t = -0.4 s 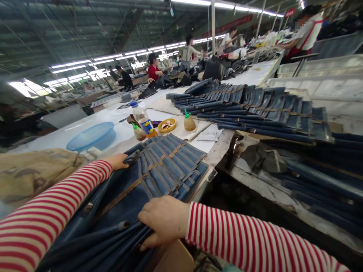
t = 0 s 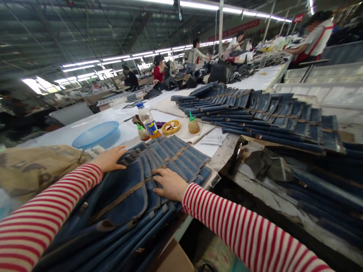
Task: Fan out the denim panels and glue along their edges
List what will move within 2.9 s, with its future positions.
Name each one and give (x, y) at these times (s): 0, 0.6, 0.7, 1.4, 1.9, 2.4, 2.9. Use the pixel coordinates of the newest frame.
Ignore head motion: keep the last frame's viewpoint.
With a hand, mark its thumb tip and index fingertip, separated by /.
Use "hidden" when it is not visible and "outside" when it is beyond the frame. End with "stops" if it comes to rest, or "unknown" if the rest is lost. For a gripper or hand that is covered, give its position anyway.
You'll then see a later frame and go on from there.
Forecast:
stack of blue denim panels: (136, 190) (135, 190) (133, 190) (127, 189) (115, 211) (121, 217) (112, 216)
left hand: (124, 165)/(127, 153) (136, 170)/(141, 162) (134, 170)/(139, 163) (131, 174)/(139, 165) (102, 198)/(112, 186) (132, 183)/(129, 180) outside/(263, 270)
right hand: (153, 192)/(154, 181) (152, 193)/(154, 172) (151, 194)/(151, 174) (125, 217)/(124, 207) (125, 230)/(123, 214) (132, 226)/(125, 213) (157, 200)/(153, 197)

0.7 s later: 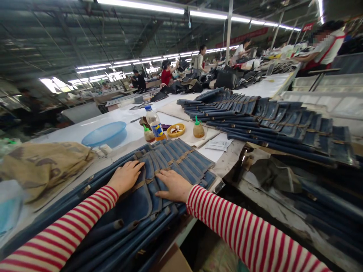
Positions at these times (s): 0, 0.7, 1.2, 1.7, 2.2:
stack of blue denim panels: (137, 190) (131, 189) (119, 210) (124, 217) (116, 214)
left hand: (139, 171)/(143, 164) (135, 175)/(143, 166) (107, 197)/(117, 185) (136, 184)/(134, 180) outside
right hand: (154, 196)/(155, 175) (128, 217)/(127, 207) (127, 230)/(126, 214) (134, 227)/(128, 213) (161, 202)/(156, 199)

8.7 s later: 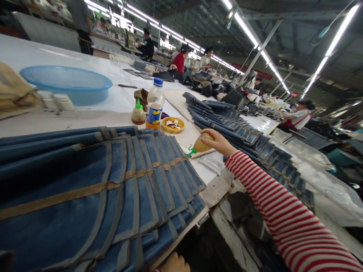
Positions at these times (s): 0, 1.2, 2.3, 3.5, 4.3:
glue squeeze bottle with green nozzle: (202, 144) (213, 157) (231, 174) (226, 177) (233, 190)
right hand: (202, 140)/(200, 134) (215, 154)/(213, 146) (234, 176)/(229, 162) (230, 184)/(229, 165) (234, 199)/(236, 185)

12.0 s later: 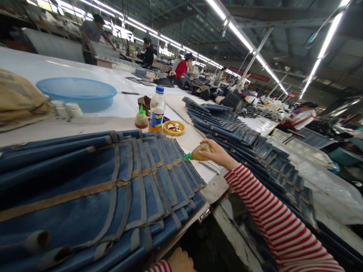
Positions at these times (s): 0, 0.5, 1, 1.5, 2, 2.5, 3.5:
glue squeeze bottle with green nozzle: (201, 153) (207, 160) (215, 168) (221, 175) (226, 182) (220, 180) (203, 161)
right hand: (199, 152)/(199, 144) (205, 160)/(205, 150) (213, 168)/(211, 158) (221, 177)/(218, 165) (227, 185)/(224, 171) (221, 184)/(220, 170) (203, 164)/(205, 154)

